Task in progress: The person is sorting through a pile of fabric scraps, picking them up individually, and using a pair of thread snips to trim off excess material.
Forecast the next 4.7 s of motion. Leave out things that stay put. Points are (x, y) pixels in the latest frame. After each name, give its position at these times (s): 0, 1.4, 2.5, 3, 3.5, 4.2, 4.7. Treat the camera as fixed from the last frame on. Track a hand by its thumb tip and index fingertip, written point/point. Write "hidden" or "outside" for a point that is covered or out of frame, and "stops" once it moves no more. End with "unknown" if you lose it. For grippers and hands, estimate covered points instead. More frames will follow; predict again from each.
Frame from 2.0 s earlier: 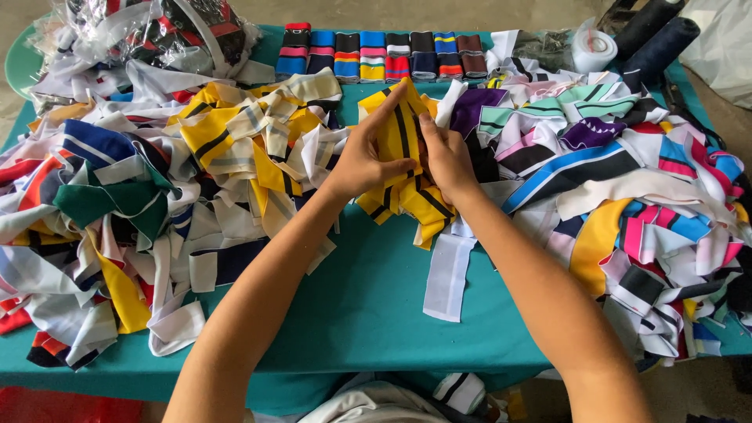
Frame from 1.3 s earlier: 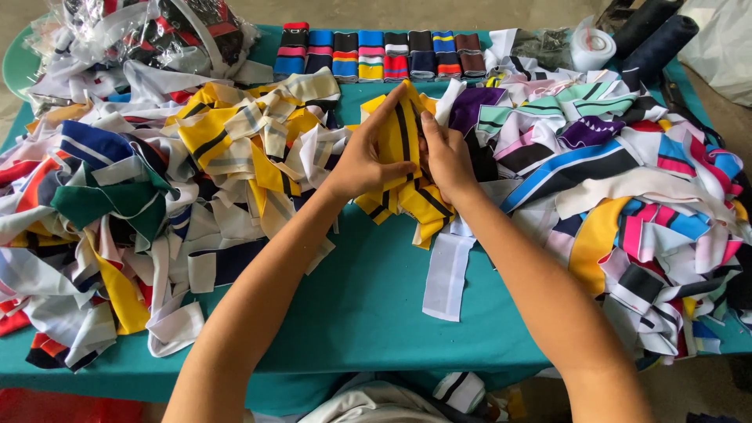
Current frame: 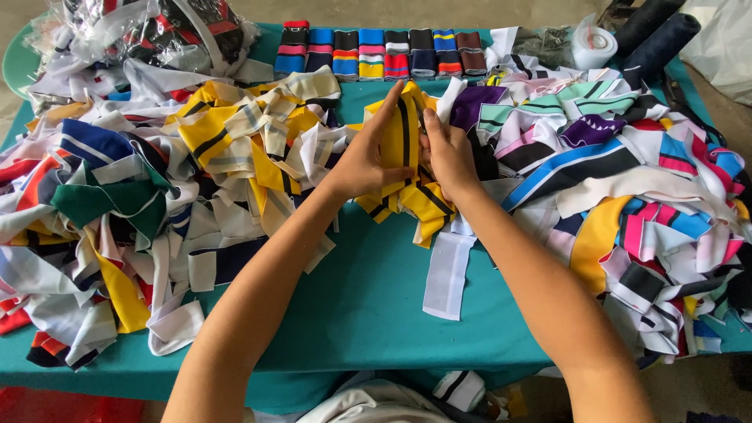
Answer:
red-handled thread snips: hidden (422, 122) (451, 110) (454, 108) (451, 109) (456, 119) (472, 110)
left hand: (413, 173)/(400, 77) (410, 180)/(413, 87) (391, 114)/(403, 106) (382, 107)/(378, 113) (402, 126)/(380, 94) (358, 112)/(349, 68) (381, 111)/(376, 131)
right hand: (424, 108)/(421, 148) (428, 106)/(428, 146) (420, 122)/(429, 120) (425, 124)/(426, 107) (419, 128)/(431, 119) (423, 130)/(423, 118) (433, 117)/(435, 116)

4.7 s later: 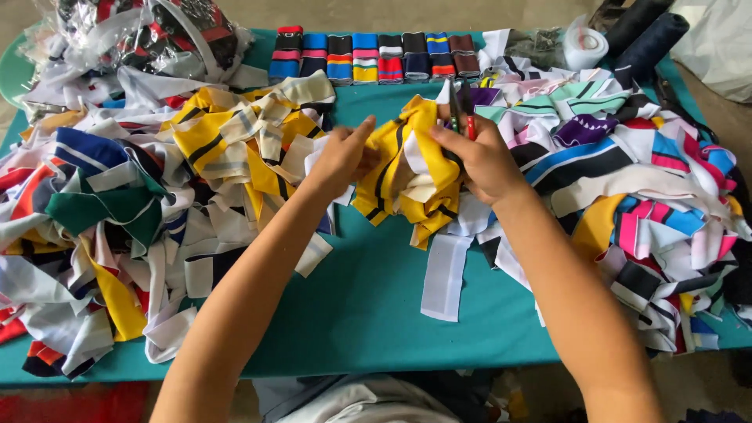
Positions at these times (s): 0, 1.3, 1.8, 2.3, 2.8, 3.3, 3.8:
yellow fabric with black stripes: (405, 162) (382, 161) (372, 157) stops
red-handled thread snips: (462, 114) (453, 126) (410, 165) (396, 166) stops
left hand: (373, 115)/(369, 135) (371, 140)/(367, 131) (374, 147)/(359, 124) (389, 158)/(370, 133) (391, 156)/(368, 135) (395, 162)/(375, 138) (395, 160)/(375, 137)
right hand: (423, 121)/(425, 120) (442, 128)/(430, 121) (415, 153)/(401, 180) (396, 147)/(396, 189) (401, 152)/(397, 187) stops

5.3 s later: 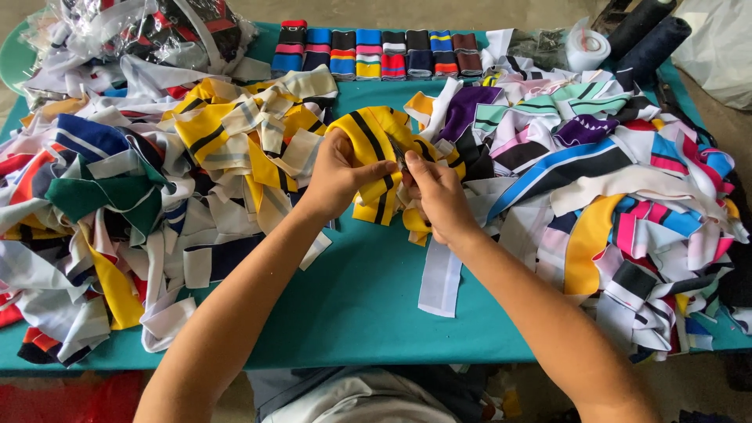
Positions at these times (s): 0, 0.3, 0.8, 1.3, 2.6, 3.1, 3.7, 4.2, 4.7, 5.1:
yellow fabric with black stripes: (382, 153) (385, 156) (385, 157) (386, 160) (390, 164) (393, 159) (410, 166) (408, 172) (393, 178) (389, 170)
red-handled thread snips: (401, 159) (405, 160) (405, 159) (406, 159) (449, 151) (426, 152) (447, 132) (443, 134) (436, 142) (441, 145)
left hand: (399, 165)/(381, 136) (405, 174)/(386, 142) (405, 177)/(389, 143) (404, 183)/(389, 146) (373, 137)/(379, 131) (372, 125)/(367, 105) (364, 123)/(391, 171) (376, 131)/(398, 186) (383, 135)/(386, 155) (385, 148)/(370, 125)
right hand: (409, 150)/(404, 184) (412, 150)/(407, 183) (414, 149)/(406, 181) (416, 147)/(408, 182) (406, 147)/(427, 157) (419, 172)/(418, 171) (420, 144)/(431, 141) (420, 152)/(434, 157) (413, 162)/(411, 139) (448, 127)/(424, 152)

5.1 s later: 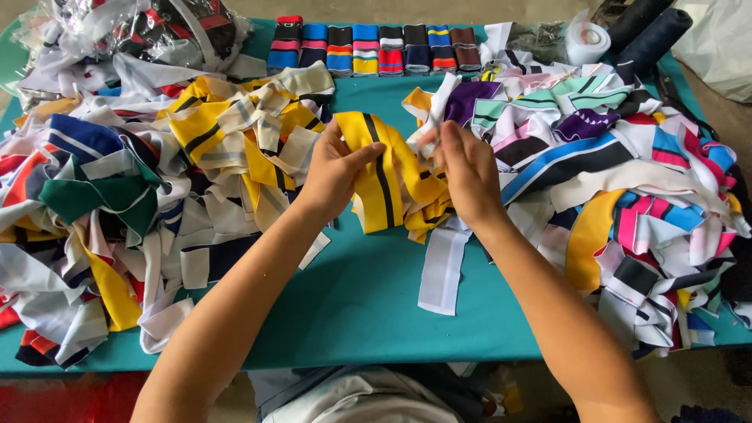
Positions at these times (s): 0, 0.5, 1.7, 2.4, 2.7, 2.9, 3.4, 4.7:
yellow fabric with black stripes: (388, 167) (376, 155) (380, 153) (382, 152) (383, 151) (380, 149) (386, 169) (373, 159)
red-handled thread snips: (441, 141) (410, 169) (407, 162) (409, 160) (410, 157) (406, 153) (410, 163) (437, 141)
left hand: (384, 144)/(369, 121) (380, 140)/(352, 101) (391, 149)/(357, 102) (398, 155)/(365, 104) (398, 155)/(365, 104) (395, 154)/(362, 99) (387, 138)/(386, 134) (354, 136)/(342, 81)
right hand: (447, 122)/(423, 148) (416, 145)/(409, 190) (414, 134)/(409, 180) (419, 131)/(415, 175) (422, 133)/(411, 175) (420, 138)/(410, 180) (417, 144)/(408, 188) (426, 140)/(427, 131)

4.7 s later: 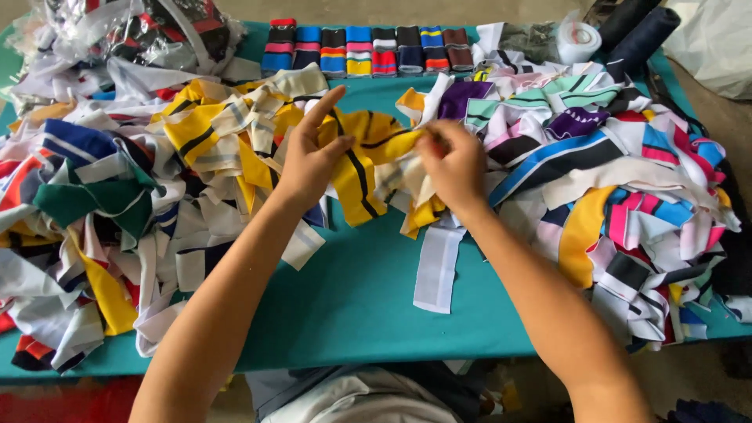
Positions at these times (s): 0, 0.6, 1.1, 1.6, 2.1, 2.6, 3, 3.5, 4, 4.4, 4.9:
yellow fabric with black stripes: (370, 159) (384, 160) (376, 159) (373, 160) (372, 160) (371, 154) (374, 149) stops
red-handled thread snips: (434, 141) (428, 141) (416, 138) (410, 141) (412, 143) (409, 153) (395, 156) (395, 162) (393, 156) stops
left hand: (351, 136)/(339, 82) (369, 136)/(368, 110) (359, 131)/(368, 114) (362, 133)/(369, 112) (365, 146)/(363, 108) (374, 149)/(364, 103) (368, 142)/(354, 93) (367, 142)/(350, 87) (381, 156)/(368, 101) stops
right hand: (422, 139)/(423, 131) (417, 138)/(419, 138) (413, 142)/(415, 134) (412, 143)/(411, 138) (410, 144)/(411, 140) (393, 153)/(402, 153) (402, 141)/(386, 178) (401, 150)/(392, 187) stops

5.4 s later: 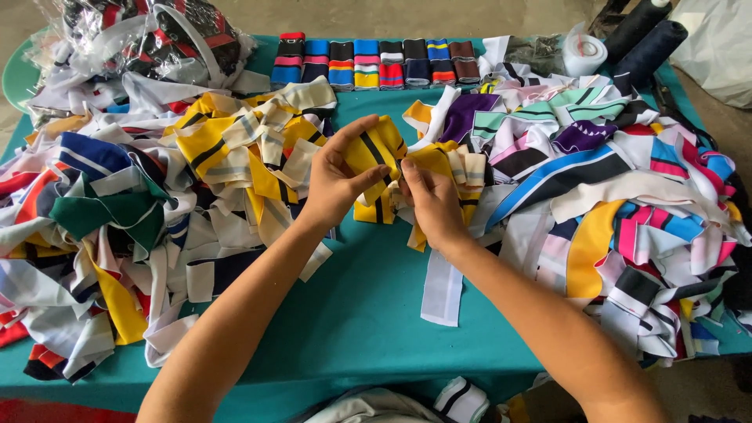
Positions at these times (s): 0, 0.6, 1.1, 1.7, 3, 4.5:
red-handled thread snips: (399, 170) (399, 169) (397, 168) (400, 167) (409, 169) (415, 166)
left hand: (386, 169)/(371, 115) (381, 166)/(364, 110) (386, 169)/(370, 112) (390, 174)/(376, 113) (399, 189)/(384, 114) (400, 207)/(398, 123)
right hand: (406, 160)/(403, 197) (407, 158)/(404, 197) (408, 155)/(407, 195) (409, 154)/(405, 190) (415, 146)/(415, 184) (417, 146)/(409, 185)

